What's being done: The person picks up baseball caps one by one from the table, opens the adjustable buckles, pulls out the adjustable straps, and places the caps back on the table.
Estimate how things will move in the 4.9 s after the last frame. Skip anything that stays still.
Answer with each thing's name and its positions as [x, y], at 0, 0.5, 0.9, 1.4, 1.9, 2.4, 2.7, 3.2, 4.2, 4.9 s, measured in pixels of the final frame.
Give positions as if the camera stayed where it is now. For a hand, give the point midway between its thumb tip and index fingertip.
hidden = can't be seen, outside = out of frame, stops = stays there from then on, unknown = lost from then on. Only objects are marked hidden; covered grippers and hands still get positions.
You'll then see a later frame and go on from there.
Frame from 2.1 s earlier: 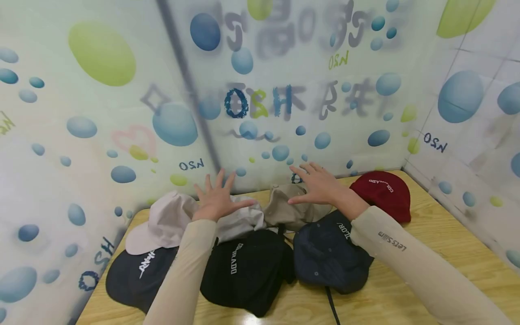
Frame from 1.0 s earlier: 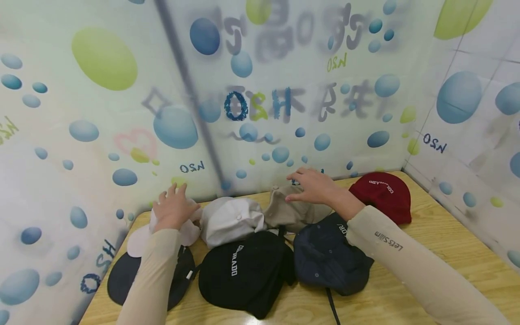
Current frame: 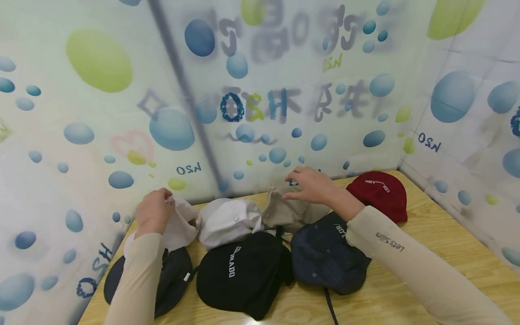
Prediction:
pale pink baseball cap: [172, 226] [165, 207] [169, 193] [186, 183] [208, 179] [227, 176] [233, 176] [238, 178] stops
left hand: [165, 199] [140, 183] [141, 165] [159, 152] [186, 145] [209, 141] [218, 141] [226, 142] [229, 145] [230, 145]
right hand: [280, 190] [283, 189] [283, 186] [274, 179] [258, 177] [252, 181] [255, 184] [262, 188] [265, 195] [264, 199]

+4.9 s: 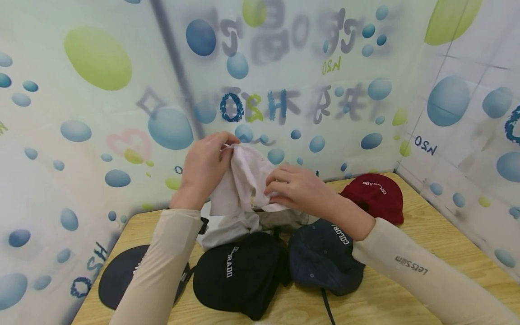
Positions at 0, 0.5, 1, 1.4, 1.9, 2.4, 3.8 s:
pale pink baseball cap: [242, 179] [245, 180] [245, 182] [246, 186] [242, 190] stops
left hand: [230, 145] [231, 147] [232, 149] [236, 152] [230, 156] [226, 165] [246, 216]

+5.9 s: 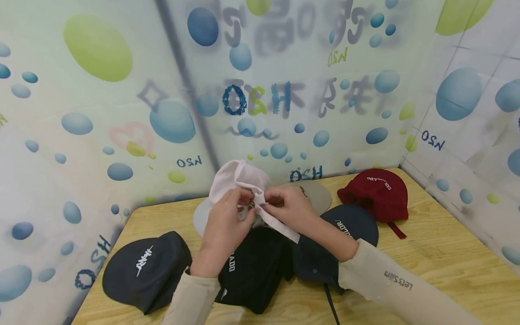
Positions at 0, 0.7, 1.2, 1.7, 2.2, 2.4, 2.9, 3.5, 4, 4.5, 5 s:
left hand: [249, 204] [246, 208] [246, 206] [244, 206] [242, 209] [241, 208] [238, 206] [235, 202] [233, 203] [227, 205] [222, 201]

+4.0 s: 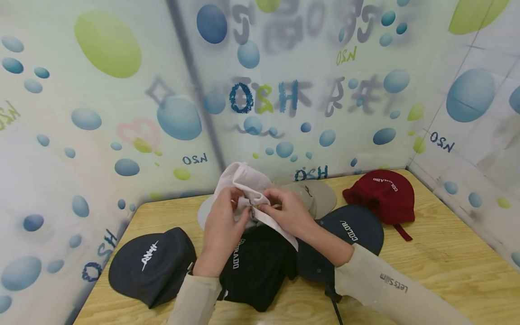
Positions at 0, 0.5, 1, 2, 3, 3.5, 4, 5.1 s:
left hand: [239, 202] [232, 203] [228, 199] [251, 205] [244, 206] [232, 203] [240, 205] [210, 202]
right hand: [253, 204] [254, 205] [259, 202] [260, 201] [259, 205] [260, 205] [260, 203] [271, 202]

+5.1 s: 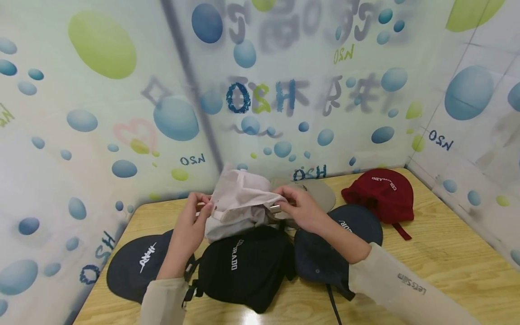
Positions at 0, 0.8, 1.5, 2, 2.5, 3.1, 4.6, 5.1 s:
pale pink baseball cap: [241, 194] [240, 201] [241, 202] [235, 195] [213, 187] [170, 188] [162, 212] [162, 214]
left hand: [208, 203] [237, 171] [237, 180] [223, 166] [191, 159] [146, 161] [141, 195] [144, 201]
right hand: [269, 203] [267, 204] [268, 205] [269, 202] [274, 203] [278, 202] [297, 198] [325, 188]

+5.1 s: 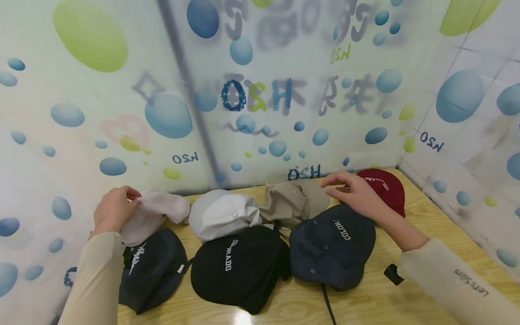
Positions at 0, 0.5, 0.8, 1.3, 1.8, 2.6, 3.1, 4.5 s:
dark red baseball cap: [380, 191] [380, 191] [380, 191] [380, 191] [380, 191] [380, 191] [372, 195] [339, 185]
left hand: [134, 201] [137, 201] [137, 202] [135, 203] [135, 201] [142, 195] [145, 195] [198, 189]
right hand: [321, 189] [344, 180] [352, 181] [358, 185] [358, 189] [362, 194] [364, 194] [341, 147]

